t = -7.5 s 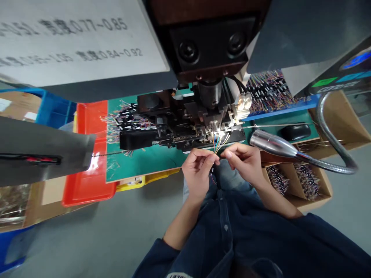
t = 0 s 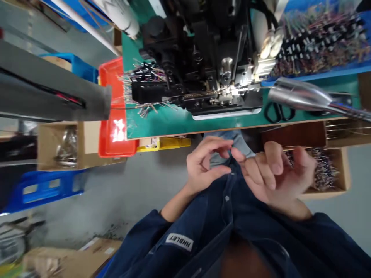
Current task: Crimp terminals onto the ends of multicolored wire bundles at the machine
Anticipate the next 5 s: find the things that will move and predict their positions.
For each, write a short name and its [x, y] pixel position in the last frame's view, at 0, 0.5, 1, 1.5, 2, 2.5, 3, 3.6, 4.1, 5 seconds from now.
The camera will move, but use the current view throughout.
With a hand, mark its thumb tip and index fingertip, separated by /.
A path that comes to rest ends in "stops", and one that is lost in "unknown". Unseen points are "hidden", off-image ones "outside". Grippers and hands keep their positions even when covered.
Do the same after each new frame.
multicolored wire bundle with black sleeve: hidden hidden hidden hidden hidden hidden hidden [186, 142] [223, 141] [229, 144]
left hand: [229, 174]/[229, 144] [236, 152]/[246, 143] [230, 154]/[240, 147] [212, 155]/[200, 127] [206, 153]/[209, 132] [181, 133]/[190, 138] [145, 100]/[148, 94] [180, 138]/[173, 132] [221, 133]/[218, 131] [233, 139]/[226, 142]

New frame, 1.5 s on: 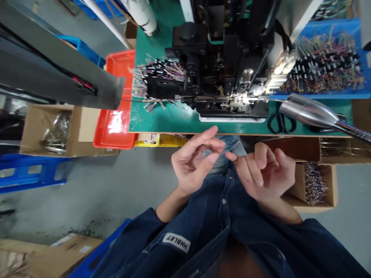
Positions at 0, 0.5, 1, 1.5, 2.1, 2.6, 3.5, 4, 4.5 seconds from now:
multicolored wire bundle with black sleeve: hidden hidden hidden hidden [191, 142] [227, 145] [234, 148] stops
left hand: [218, 157]/[212, 129] [212, 154]/[219, 135] [187, 132]/[194, 139] [153, 96]/[156, 90] [185, 138]/[179, 131] [226, 137]/[223, 135] [238, 144]/[230, 146] [237, 146]/[231, 148] [236, 148]/[231, 149]
right hand: [283, 151]/[262, 173] [220, 160]/[207, 144] [233, 147]/[229, 151] [226, 160]/[226, 164] [221, 156]/[221, 160] [225, 158]/[221, 156] [236, 144]/[238, 144] [241, 133]/[240, 135] [232, 146]/[237, 146]

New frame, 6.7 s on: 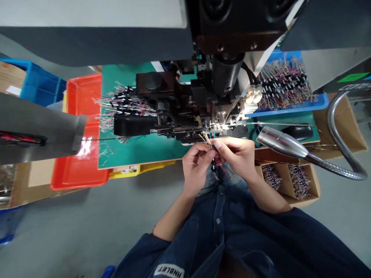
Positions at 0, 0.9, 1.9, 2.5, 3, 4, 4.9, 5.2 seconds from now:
multicolored wire bundle with black sleeve: [213, 158] [212, 153] [214, 147] [214, 149] [216, 150] [216, 148] stops
left hand: [213, 151]/[210, 154] [210, 145]/[206, 147] [214, 146]/[209, 148] [213, 146]/[209, 148] [213, 147]/[209, 150] [212, 149]/[207, 152] [210, 145]/[206, 147] [210, 145]/[206, 147]
right hand: [215, 143]/[207, 142] [216, 131]/[210, 142] [217, 132]/[212, 143] [216, 132]/[211, 144] [216, 133]/[212, 145] [215, 139]/[208, 143] [216, 130]/[211, 143] [215, 129]/[211, 142]

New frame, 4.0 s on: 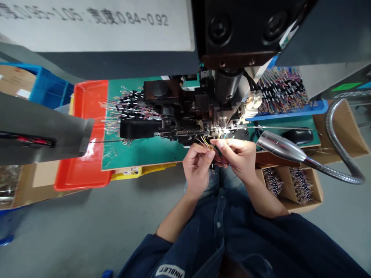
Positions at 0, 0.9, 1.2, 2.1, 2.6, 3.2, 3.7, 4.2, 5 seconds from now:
right hand: [216, 142]/[209, 146] [217, 134]/[212, 146] [216, 133]/[212, 145] [217, 136]/[212, 145] [212, 144]/[208, 144] [215, 142]/[210, 147] [217, 134]/[214, 147] [214, 140]/[208, 144] [218, 135]/[213, 145]

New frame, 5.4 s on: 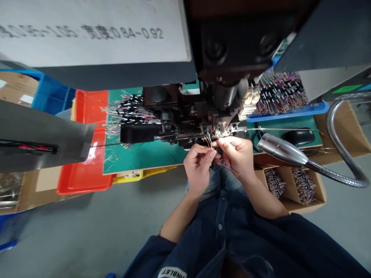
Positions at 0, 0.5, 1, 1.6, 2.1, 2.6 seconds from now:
right hand: [217, 138]/[211, 146] [217, 138]/[211, 147] [217, 137]/[212, 146] [216, 140]/[210, 147] [216, 137]/[211, 147] [213, 145]/[209, 150]

